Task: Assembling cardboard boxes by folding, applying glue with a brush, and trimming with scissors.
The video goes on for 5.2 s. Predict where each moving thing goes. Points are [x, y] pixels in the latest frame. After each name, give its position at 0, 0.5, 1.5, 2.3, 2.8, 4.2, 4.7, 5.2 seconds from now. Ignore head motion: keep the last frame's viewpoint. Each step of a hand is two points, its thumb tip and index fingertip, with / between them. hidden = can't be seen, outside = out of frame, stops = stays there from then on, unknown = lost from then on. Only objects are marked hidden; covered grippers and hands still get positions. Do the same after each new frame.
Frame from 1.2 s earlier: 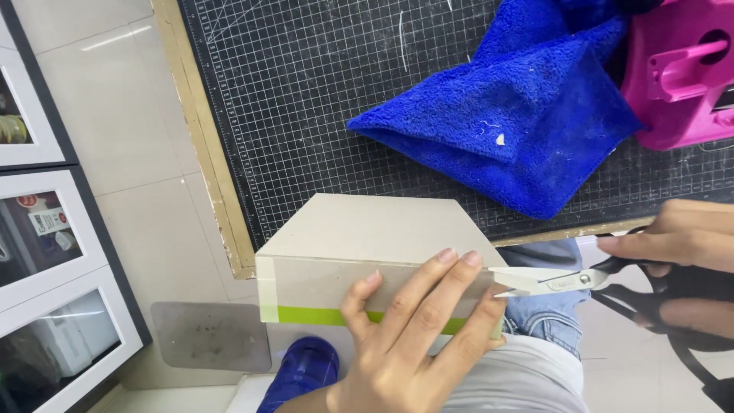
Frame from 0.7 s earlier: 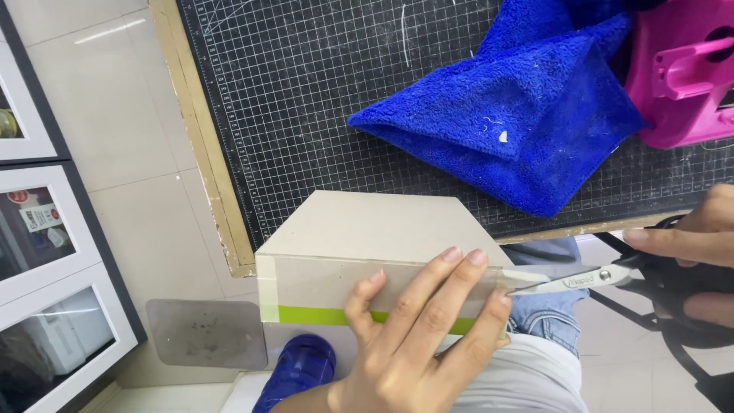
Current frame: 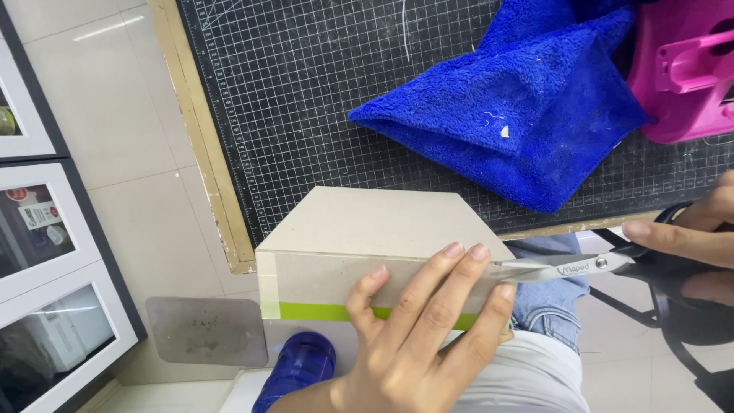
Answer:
beige cardboard box with green stripe: [383, 258] [387, 266] [409, 265] [422, 263] [429, 251] [436, 252] [436, 280] [407, 299]
black-handled scissors: [615, 262] [611, 156] [589, 138] stops
left hand: [504, 304]/[509, 296] [508, 312]/[513, 291] [544, 311]/[515, 267] [535, 321]/[507, 270] [545, 287]/[518, 256] [512, 257]/[517, 256] [518, 265]/[520, 269] [508, 279]/[513, 280]
right hand: [681, 280]/[631, 223] [641, 196]/[634, 144] [521, 242]/[522, 255] [522, 237]/[490, 237] [514, 323]/[495, 207] [502, 308]/[514, 244] [510, 320]/[518, 243] [509, 298]/[502, 294]

